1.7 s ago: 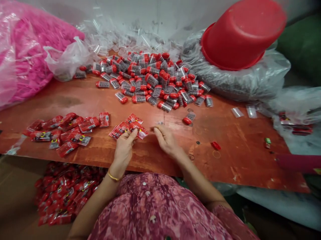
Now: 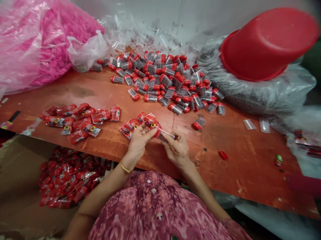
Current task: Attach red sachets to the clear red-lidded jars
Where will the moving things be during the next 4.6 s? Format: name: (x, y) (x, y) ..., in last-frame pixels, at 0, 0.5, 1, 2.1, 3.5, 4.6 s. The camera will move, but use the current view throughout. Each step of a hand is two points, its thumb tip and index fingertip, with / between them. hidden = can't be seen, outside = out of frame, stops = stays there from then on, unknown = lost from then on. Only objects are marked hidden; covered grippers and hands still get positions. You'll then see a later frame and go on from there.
clear red-lidded jar: (163, 135) (158, 132) (140, 133) (106, 119) stops
red printed sachet: (152, 126) (148, 125) (136, 130) (106, 119) stops
clear red-lidded jar: (199, 123) (199, 123) (199, 123) (171, 134) (174, 132) (168, 140)
red printed sachet: hidden hidden (144, 119) (145, 122) (148, 126) (150, 130)
left hand: (159, 130)/(153, 125) (157, 129)/(155, 129) (147, 131)/(146, 130) (145, 121)/(146, 121) (149, 124)/(145, 126) (153, 128)/(151, 130)
right hand: (165, 142)/(160, 132) (160, 140)/(161, 125) (145, 140)/(141, 125) (176, 138)/(172, 128) (158, 127)/(154, 135) (174, 146)/(173, 135)

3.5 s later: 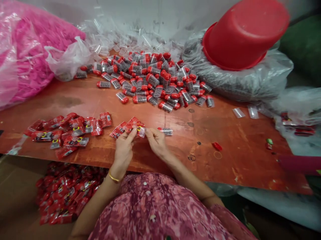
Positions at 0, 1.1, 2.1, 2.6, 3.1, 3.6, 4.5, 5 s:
clear red-lidded jar: (165, 131) (160, 141) (151, 133) (143, 134) (144, 134) (137, 133) hidden hidden
red printed sachet: (138, 129) (140, 133) (138, 126) (132, 128) (132, 126) (132, 128) hidden hidden
bunch of jars in red sachets: (76, 131) (76, 131) (76, 131) (76, 131) (76, 131) (76, 131) (65, 130) (59, 132)
left hand: (139, 127)/(136, 129) (143, 130)/(142, 132) (144, 127)/(142, 129) (137, 124)/(137, 127) (140, 127)/(143, 129) (139, 128)/(142, 129) (89, 131)/(70, 121) (98, 120)/(93, 113)
right hand: (148, 129)/(146, 138) (166, 145)/(163, 135) (154, 139)/(155, 131) (148, 142)/(148, 134) (146, 140)/(148, 131) (141, 141)/(140, 130) (143, 133)/(139, 131) (145, 133)/(141, 134)

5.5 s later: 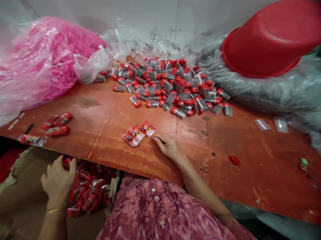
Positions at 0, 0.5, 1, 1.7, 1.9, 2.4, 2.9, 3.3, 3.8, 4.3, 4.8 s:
clear red-lidded jar: (178, 113) (175, 113) (173, 131) (175, 132) (175, 132) (175, 132) (174, 140) (169, 152) (164, 146) (158, 141) (152, 140)
red printed sachet: (147, 129) (147, 129) (149, 128) (156, 128) (154, 136) (149, 132) (150, 133) (154, 135) (152, 133) (147, 133) (141, 130)
right hand: (156, 139)/(152, 139) (173, 116)/(172, 110) (170, 135)/(170, 127) (159, 130)/(157, 137) (160, 135)/(159, 143) (169, 134)/(170, 128) (172, 144)/(171, 136) (169, 158)/(164, 150) (162, 151)/(160, 144) (161, 146)/(158, 137) (154, 144)/(154, 146)

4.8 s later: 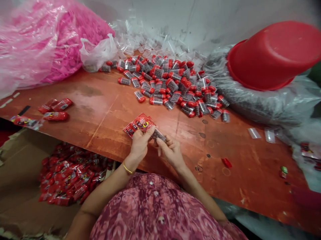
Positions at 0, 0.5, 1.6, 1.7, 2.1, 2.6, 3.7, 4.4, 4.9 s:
clear red-lidded jar: (156, 134) (153, 135) (157, 133) (156, 133) (143, 131) hidden (76, 128) stops
red printed sachet: (145, 123) (147, 125) (152, 127) (152, 127) (140, 128) hidden (76, 128) stops
red printed sachet: hidden hidden hidden hidden hidden (147, 125) (149, 126) (157, 123) (161, 131)
clear red-lidded jar: hidden hidden hidden hidden hidden (182, 106) (181, 123) stops
left hand: (156, 126)/(154, 130) (159, 129)/(160, 130) (162, 135)/(160, 135) (161, 134)/(159, 133) (150, 136)/(149, 136) unknown
right hand: (157, 138)/(156, 141) (156, 140)/(154, 142) (157, 140)/(154, 140) (157, 141)/(154, 142) (141, 142)/(151, 146) (178, 109)/(182, 100) (164, 136)/(163, 132) (160, 125)/(158, 126) (168, 130)/(163, 137)

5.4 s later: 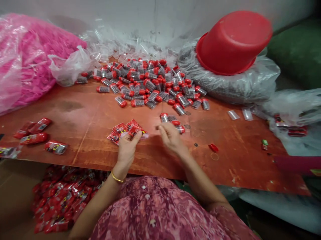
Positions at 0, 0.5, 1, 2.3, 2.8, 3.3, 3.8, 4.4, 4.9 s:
clear red-lidded jar: (171, 122) (173, 117) (161, 141) (155, 148) (152, 148) (150, 144) (149, 141) (136, 138) (51, 141)
red printed sachet: (137, 131) (140, 133) (141, 136) (137, 138) (137, 139) (137, 135) (142, 137) (134, 136) (51, 141)
clear red-lidded jar: (174, 121) (174, 121) (174, 121) (174, 121) (174, 121) (174, 121) (174, 121) (174, 121) (171, 129)
left hand: (144, 131)/(141, 132) (142, 130)/(140, 133) (140, 131)/(140, 136) (141, 132)/(143, 138) (141, 133)/(140, 139) (147, 138)/(142, 138) (152, 141)/(148, 139) (146, 139)/(142, 140) (67, 139)/(58, 141)
right hand: (161, 127)/(154, 127) (177, 120)/(173, 116) (166, 147)/(159, 147) (159, 156)/(156, 150) (157, 155)/(153, 150) (154, 152)/(150, 146) (154, 149)/(151, 141) (145, 143)/(147, 142) (168, 131)/(171, 122)

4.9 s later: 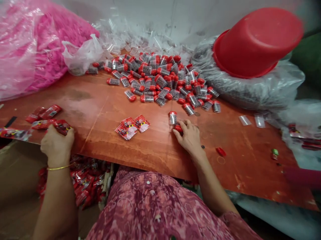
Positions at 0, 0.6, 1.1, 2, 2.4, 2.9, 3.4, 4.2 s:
clear red-lidded jar: (61, 127) (40, 140) stops
red printed sachet: (61, 127) (40, 140) stops
clear red-lidded jar: (180, 127) (178, 126) (179, 126) (183, 123) (177, 122) (182, 121) (169, 146) (164, 140)
red printed sachet: (141, 123) (143, 123) (144, 118) (148, 127) (152, 130) (151, 130) (153, 135) (152, 130)
clear red-lidded jar: (173, 118) (173, 118) (173, 118) (173, 118) (171, 114) (171, 110) stops
left hand: (75, 127)/(67, 128) (142, 123)/(143, 123) (142, 120)/(143, 119) (153, 127)/(149, 129) (156, 129)/(152, 131) (152, 128)/(149, 131) (153, 130)/(152, 136) (162, 137)/(155, 132)
right hand: (176, 129)/(179, 120) (174, 129)/(177, 121) (172, 128)/(175, 119) (170, 129)/(164, 130) (182, 124)/(176, 118) (189, 122)/(182, 123) (177, 141)/(170, 147) (172, 137)/(165, 140)

